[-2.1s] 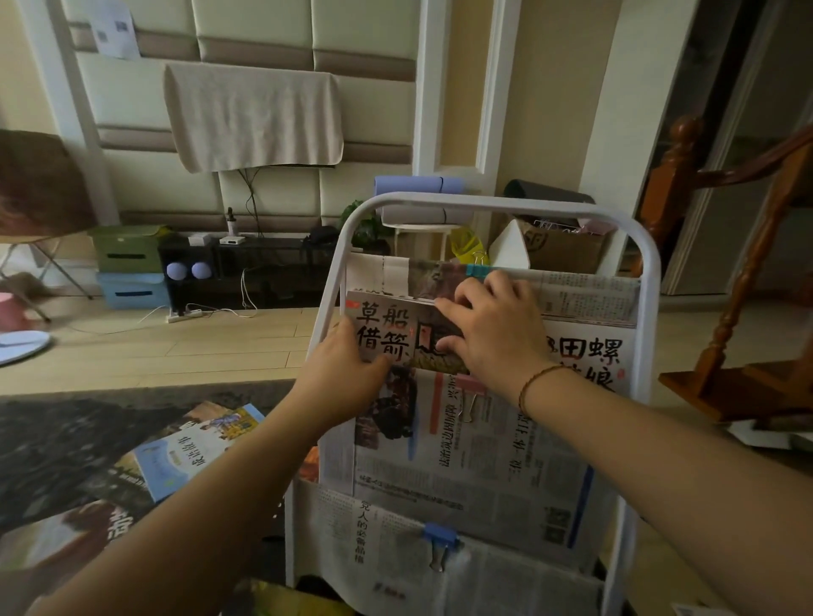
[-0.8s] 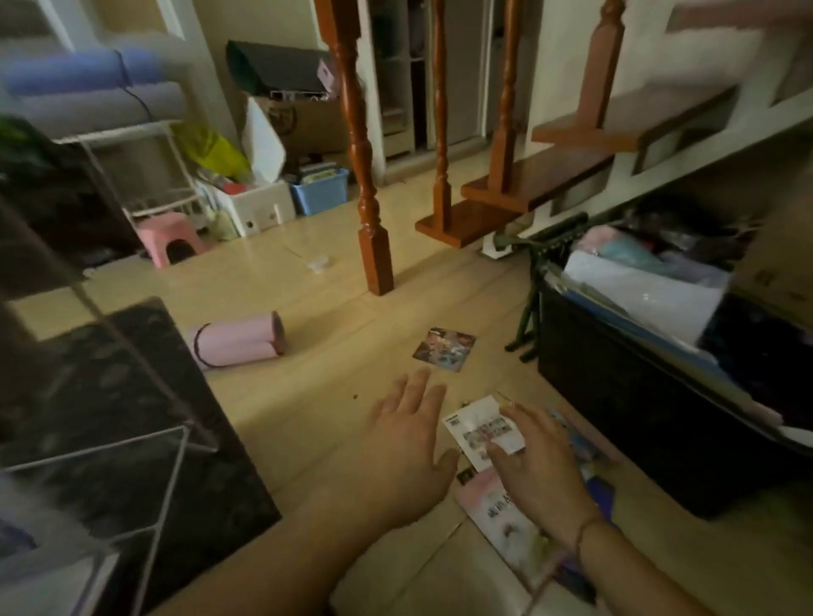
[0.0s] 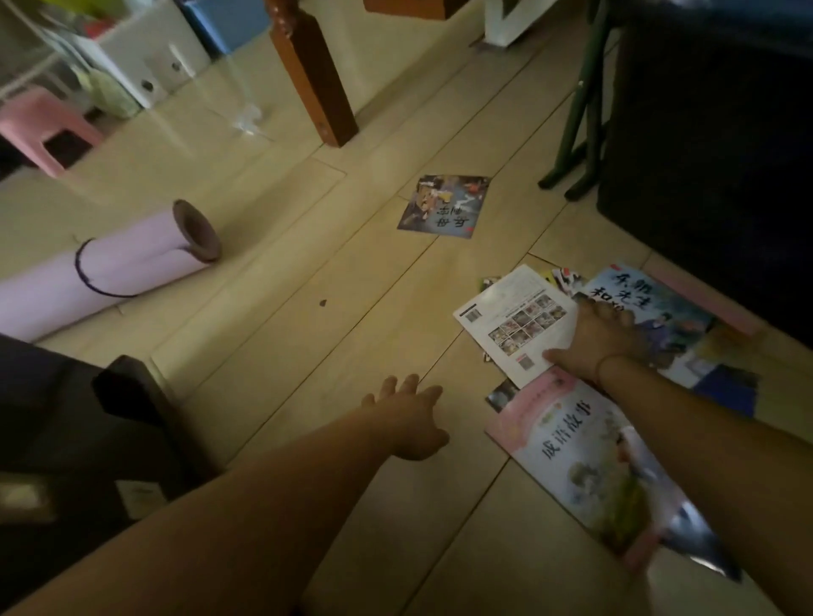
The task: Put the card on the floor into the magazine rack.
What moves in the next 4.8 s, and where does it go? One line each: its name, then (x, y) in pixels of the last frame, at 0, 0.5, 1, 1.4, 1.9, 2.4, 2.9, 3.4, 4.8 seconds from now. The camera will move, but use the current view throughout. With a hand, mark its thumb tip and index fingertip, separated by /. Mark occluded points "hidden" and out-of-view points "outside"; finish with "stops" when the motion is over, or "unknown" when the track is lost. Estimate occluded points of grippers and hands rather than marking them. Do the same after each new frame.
gray-blue picture booklet (岳母刺字): (443, 206) (443, 206) (443, 206) (443, 206) (433, 267) (452, 267) (484, 314) hidden hidden
picture booklet with white back (方仲永的故事): (523, 324) (448, 358) (439, 361) (440, 363) (437, 365) (440, 363) (422, 396) stops
left hand: (447, 429)/(436, 375) (419, 439)/(417, 378) (437, 426)/(420, 380) (436, 425)/(423, 381) (433, 423)/(422, 382) (428, 425)/(422, 386) (467, 444)/(424, 376) unknown
right hand: (540, 354)/(580, 299) (487, 357)/(477, 303) (449, 277)/(462, 239) (443, 272)/(457, 240) (425, 332)/(442, 310) (470, 265)/(498, 230) (502, 374)/(509, 351) unknown

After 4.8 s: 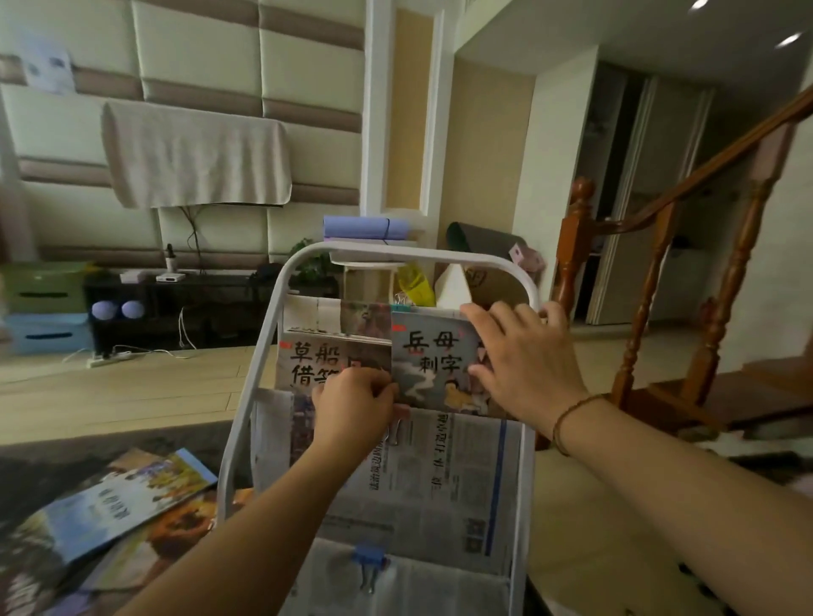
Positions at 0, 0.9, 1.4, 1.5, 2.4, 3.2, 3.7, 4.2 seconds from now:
gray-blue picture booklet (岳母刺字): (447, 366) (452, 384) stops
picture booklet with white back (方仲永的故事): outside outside outside outside outside outside outside (770, 538)
left hand: (394, 382)/(398, 398) (399, 384)/(395, 407) (651, 553)/(671, 548) outside outside outside (686, 606)/(692, 615) (692, 576)/(697, 544)
right hand: (466, 365)/(470, 307) (486, 392)/(482, 352) (647, 499)/(648, 461) (697, 552)/(695, 523) outside outside (732, 601)/(732, 593) (749, 498)/(750, 459)

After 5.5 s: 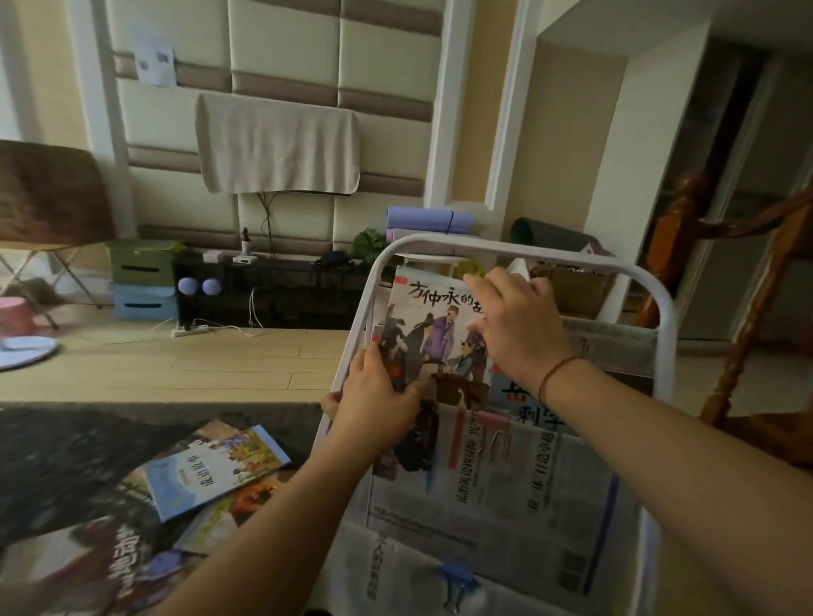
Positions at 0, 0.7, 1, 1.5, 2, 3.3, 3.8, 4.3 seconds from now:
picture booklet with white back (方仲永的故事): (438, 340) (432, 373) (431, 373) (426, 367) stops
blue picture booklet with robed man (东郭先生和狼): outside outside outside outside outside outside outside (754, 580)
left hand: (420, 376)/(376, 330) (421, 388)/(383, 353) (427, 405)/(379, 352) outside outside outside outside (691, 608)/outside
right hand: (469, 323)/(471, 279) (446, 377)/(448, 332) (458, 380)/(464, 329) (725, 560)/(694, 497) outside outside outside outside

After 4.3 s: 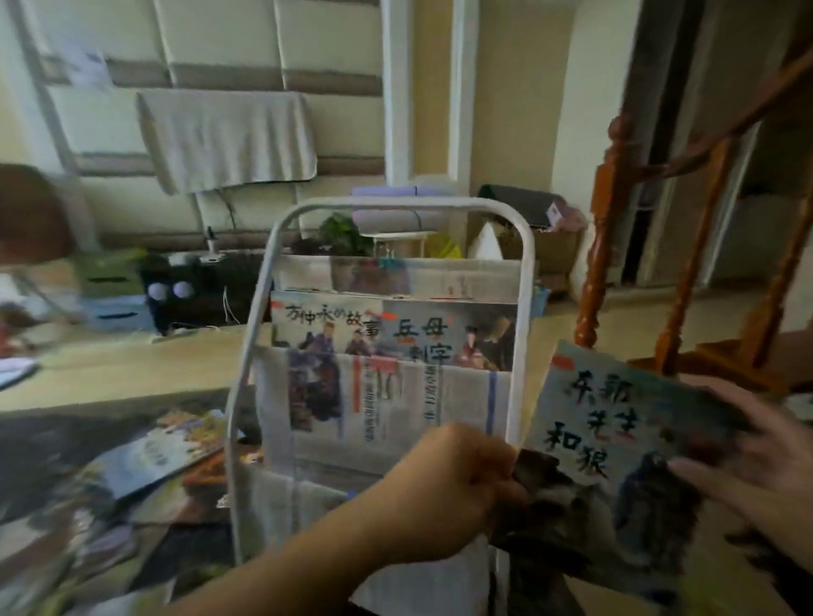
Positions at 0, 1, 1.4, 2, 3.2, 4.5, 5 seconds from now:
blue picture booklet with robed man (东郭先生和狼): (619, 472) (447, 341) (454, 340) (453, 339) hidden hidden hidden
left hand: (515, 487)/(508, 513) (389, 345)/(395, 341) (392, 342)/(398, 337) (390, 334)/(400, 333) outside (622, 591)/outside outside
right hand: (675, 496)/(686, 386) (474, 344)/(475, 300) (474, 350)/(480, 302) (484, 406)/(498, 368) outside outside outside

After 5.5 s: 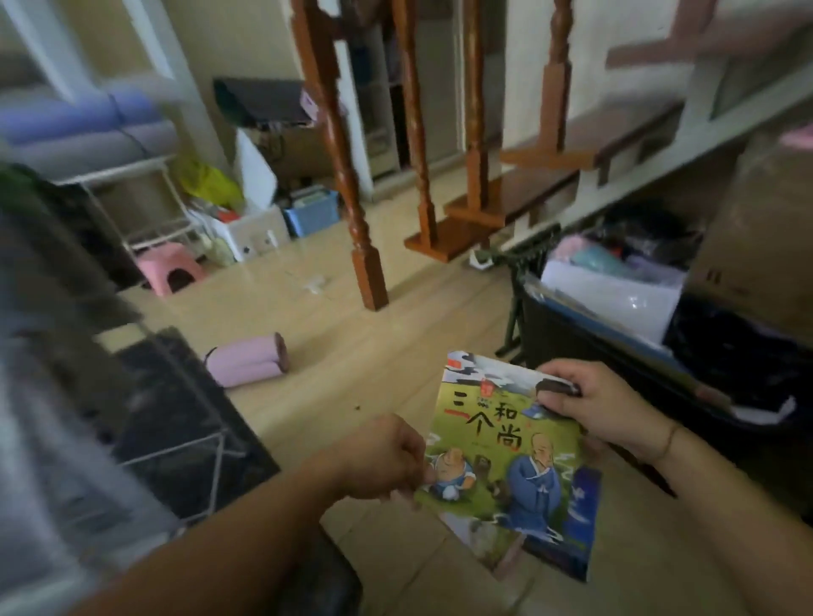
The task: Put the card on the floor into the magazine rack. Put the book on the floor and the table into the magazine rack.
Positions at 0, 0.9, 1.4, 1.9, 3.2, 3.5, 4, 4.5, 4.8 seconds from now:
yellow-green picture booklet (三个和尚): (502, 447) outside outside outside hidden hidden hidden hidden hidden
left hand: (433, 473)/(418, 483) outside outside outside unknown
right hand: (542, 401)/(532, 396) outside outside outside unknown

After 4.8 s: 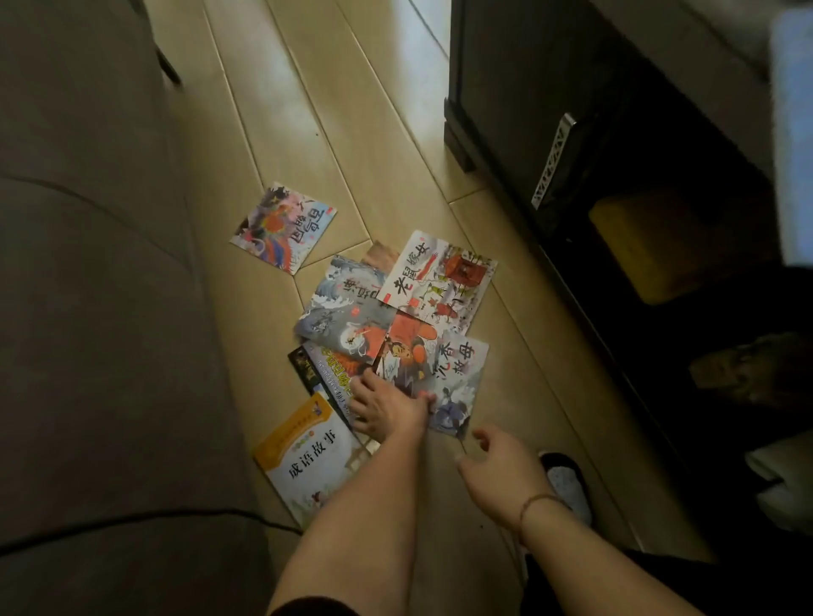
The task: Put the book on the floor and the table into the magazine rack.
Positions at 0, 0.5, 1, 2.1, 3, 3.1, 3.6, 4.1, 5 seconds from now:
left hand: (429, 392)/(369, 373) (387, 384)/(388, 368) (446, 370)/(395, 315) unknown
right hand: (458, 451)/(467, 428) (469, 384)/(501, 312) (590, 407)/(549, 349) unknown

